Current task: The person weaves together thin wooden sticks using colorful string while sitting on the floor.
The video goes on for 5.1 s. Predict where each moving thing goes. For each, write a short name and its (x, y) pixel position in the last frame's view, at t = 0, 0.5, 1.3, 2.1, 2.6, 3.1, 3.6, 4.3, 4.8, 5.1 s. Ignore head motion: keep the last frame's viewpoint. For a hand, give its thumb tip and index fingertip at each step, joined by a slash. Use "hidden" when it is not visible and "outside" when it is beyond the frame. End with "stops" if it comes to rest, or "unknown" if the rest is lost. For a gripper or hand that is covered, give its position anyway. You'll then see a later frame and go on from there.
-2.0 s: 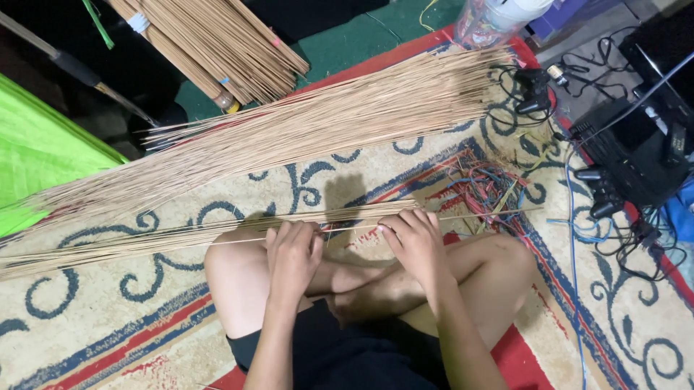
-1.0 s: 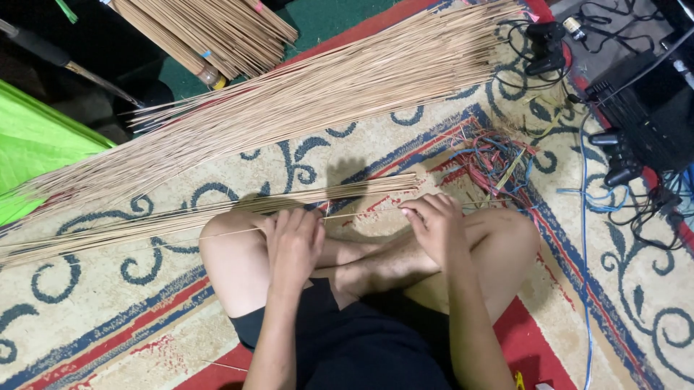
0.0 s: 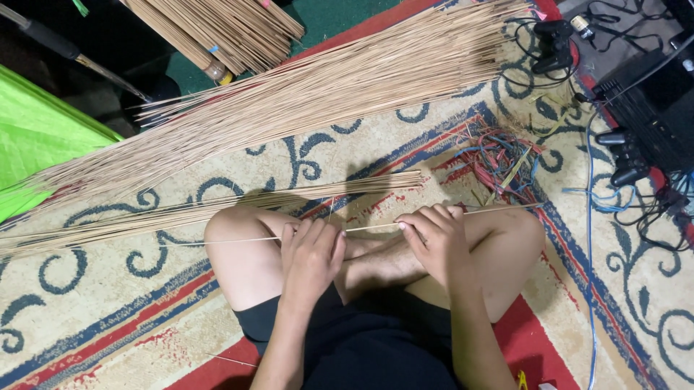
single thin wooden stick: (284, 237) (276, 245) (281, 232) (271, 238) (268, 233) (266, 231) (265, 229) (271, 223) (272, 227) (269, 234)
left hand: (342, 231)/(335, 243) (349, 235)/(340, 243) (326, 228)/(321, 237) (343, 229)/(337, 240) (339, 226)/(330, 237) (334, 225)/(329, 230) (367, 225)/(364, 224) (314, 219)/(306, 222) (293, 227)/(285, 228) (330, 227)/(324, 237)
right hand: (401, 224)/(399, 222) (389, 229)/(385, 226) (408, 220)/(405, 219) (392, 224)/(394, 220) (406, 221)/(404, 221) (414, 216)/(412, 217) (406, 219)/(406, 220) (421, 216)/(419, 219) (430, 218)/(428, 212) (419, 221)/(417, 220)

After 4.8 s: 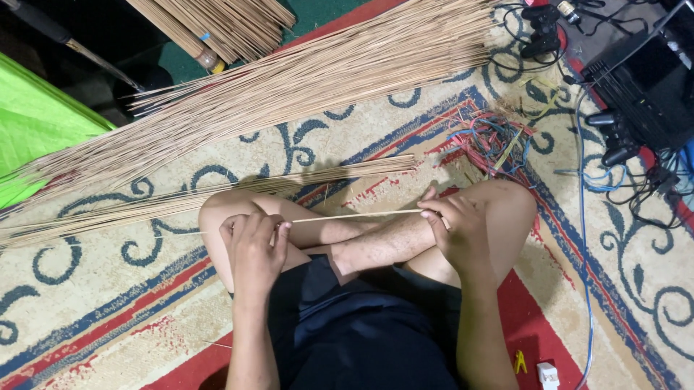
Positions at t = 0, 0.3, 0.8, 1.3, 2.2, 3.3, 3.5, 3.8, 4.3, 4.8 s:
small bundle of thin sticks: (203, 200) (203, 200) (203, 200) (203, 200) (203, 200) (191, 221) (190, 225) (191, 222) (204, 204) (218, 203)
left hand: (287, 224)/(279, 226) (323, 222)/(318, 232) (312, 221)/(313, 226) (324, 228)/(318, 235) (317, 207)/(309, 211) (292, 200)/(292, 194) (293, 201)/(296, 196) (295, 204)/(295, 200) (288, 194)/(285, 194) (290, 191)/(289, 188)
right hand: (421, 212)/(419, 206) (410, 214)/(409, 213) (422, 209)/(422, 208) (404, 218)/(407, 217) (382, 197)/(376, 193) (385, 201)/(382, 181) (389, 202)/(387, 185) (388, 207)/(388, 194) (407, 181)/(409, 170) (458, 138)/(435, 138)

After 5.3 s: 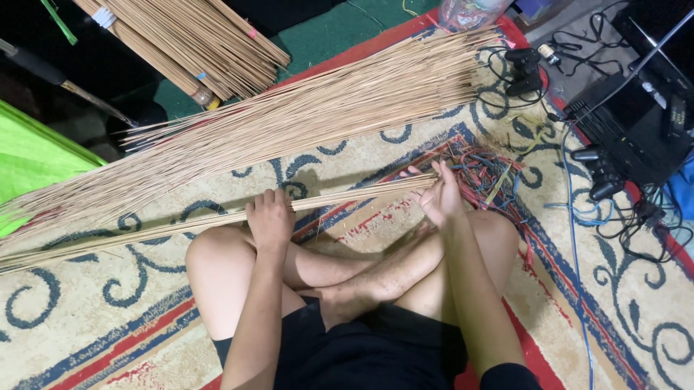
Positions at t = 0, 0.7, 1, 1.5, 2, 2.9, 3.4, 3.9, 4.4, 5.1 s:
small bundle of thin sticks: (222, 219) (227, 222) (228, 221) (225, 226) (218, 223) (219, 228) (220, 229) (219, 229) (215, 224) (212, 233)
left hand: (286, 203)/(280, 201) (290, 216)/(277, 214) (270, 217)/(270, 215) (277, 217)/(274, 215) (283, 215)/(269, 214) (292, 220)/(283, 221) (300, 227)/(286, 205) (298, 220)/(287, 213) (289, 213)/(281, 213) (289, 230)/(284, 234)
right hand: (447, 163)/(435, 162) (448, 161)/(435, 162) (459, 156)/(428, 151) (441, 162)/(419, 158) (423, 170)/(414, 160) (438, 169)/(419, 166) (430, 169)/(420, 160) (438, 166)/(403, 168) (402, 193)/(405, 207) (419, 176)/(396, 177)

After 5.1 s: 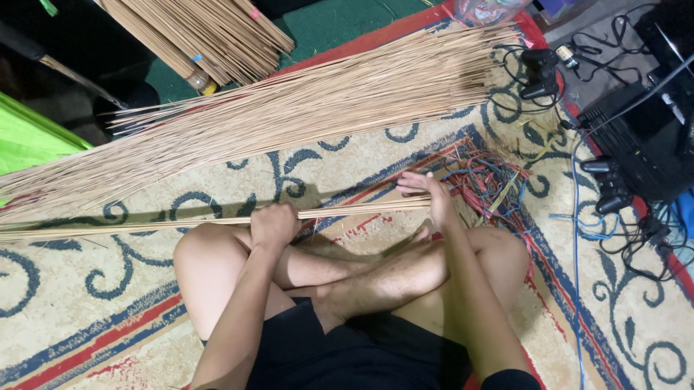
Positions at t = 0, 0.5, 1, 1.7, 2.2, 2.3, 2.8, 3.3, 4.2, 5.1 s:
small bundle of thin sticks: (215, 222) (216, 228) (218, 233) (211, 230) (209, 228) (209, 227) (207, 235) stops
single thin wooden stick: hidden hidden hidden hidden hidden hidden hidden hidden (271, 192) (252, 250)
left hand: (293, 223)/(287, 226) (297, 218)/(287, 225) (302, 221)/(290, 224) (294, 226)/(292, 224) (301, 226)/(299, 213) (302, 226)/(298, 210) (306, 197)/(289, 180) (301, 184)/(288, 172) (303, 188)/(293, 190) (310, 243)/(303, 247)
right hand: (430, 176)/(406, 176) (421, 167)/(412, 167) (426, 167)/(406, 177) (390, 221)/(391, 207) (383, 219)/(383, 203) (383, 217)/(383, 204) (382, 200)/(382, 182) (384, 180)/(387, 163) (429, 168)/(430, 165) (411, 237)/(404, 236)

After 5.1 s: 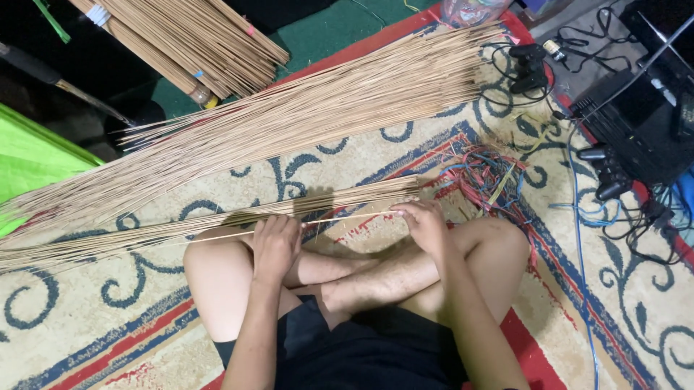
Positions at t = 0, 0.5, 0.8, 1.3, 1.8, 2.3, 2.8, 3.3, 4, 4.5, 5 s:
single thin wooden stick: (244, 233) (232, 239) (230, 239) (226, 236) (227, 237) (242, 235) (255, 231) (278, 228) (277, 227) (254, 234) (239, 239)
left hand: (301, 225)/(295, 230) (295, 228)/(290, 232) (297, 226)/(291, 232) (300, 226)/(294, 229) (290, 224)/(278, 227) (296, 227)/(287, 230) (283, 222)/(277, 226) (299, 228)/(292, 230) (301, 232)/(297, 232) (306, 227)/(296, 232) (289, 225)/(284, 229)
right hand: (400, 213)/(393, 212) (388, 220)/(386, 207) (386, 216)/(385, 209) (390, 212)/(384, 211) (394, 218)/(381, 213) (379, 218)/(378, 221) (391, 210)/(394, 212) (378, 225)/(376, 227) (370, 223)/(372, 227) (370, 222)/(370, 222) (374, 221)/(374, 218)

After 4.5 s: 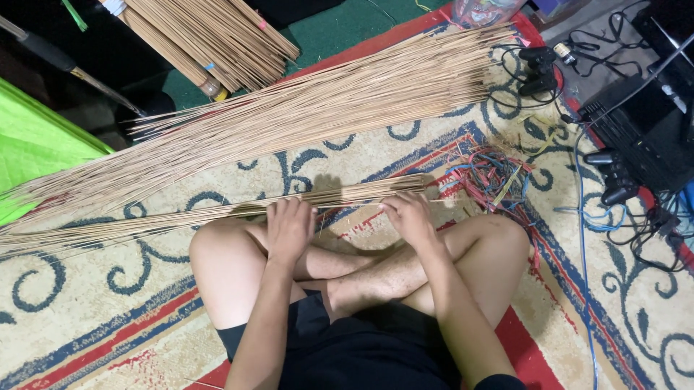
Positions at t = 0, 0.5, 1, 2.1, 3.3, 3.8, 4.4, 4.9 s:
single thin wooden stick: (266, 214) (250, 219) (240, 217) (233, 216) stops
left hand: (316, 211)/(306, 215) (299, 208)/(294, 212) (298, 209)/(288, 213) (305, 212)/(298, 218) (308, 211)/(303, 211) stops
right hand: (380, 208)/(380, 207) (384, 207)/(384, 204) (395, 199)/(395, 199) (399, 202)/(397, 200) (394, 202)/(394, 198) (389, 204)/(395, 202) (388, 207)/(396, 204) (390, 207)/(395, 207)

